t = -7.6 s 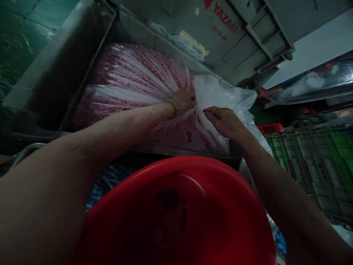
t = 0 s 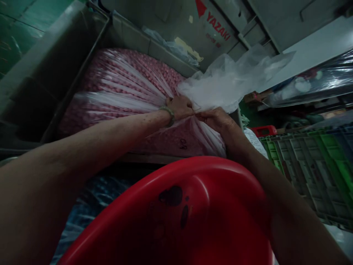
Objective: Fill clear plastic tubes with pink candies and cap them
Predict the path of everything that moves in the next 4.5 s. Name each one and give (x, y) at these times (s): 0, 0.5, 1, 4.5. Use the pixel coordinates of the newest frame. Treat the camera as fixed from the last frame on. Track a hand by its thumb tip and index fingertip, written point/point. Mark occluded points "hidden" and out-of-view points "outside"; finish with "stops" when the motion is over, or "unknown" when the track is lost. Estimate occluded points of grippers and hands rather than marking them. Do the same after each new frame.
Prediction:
large clear plastic bag of pink candies: (154, 103) (153, 102) (152, 101) (41, 144)
white tie string: hidden (185, 108) (192, 112) hidden

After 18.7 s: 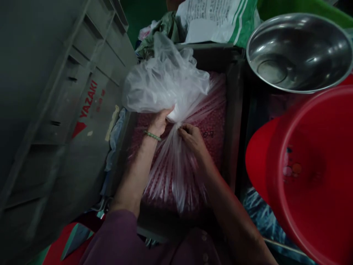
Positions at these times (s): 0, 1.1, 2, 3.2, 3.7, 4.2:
large clear plastic bag of pink candies: (175, 136) (174, 133) (173, 134) (165, 140) (167, 141) (171, 139)
left hand: (176, 103)/(175, 103) (170, 99)/(171, 100) (175, 99)/(172, 97) unknown
right hand: (179, 130)/(177, 133) (186, 122)/(184, 126) (181, 125)/(181, 128) (191, 106)/(188, 126) (185, 122)/(180, 132) (175, 131)/(173, 137)

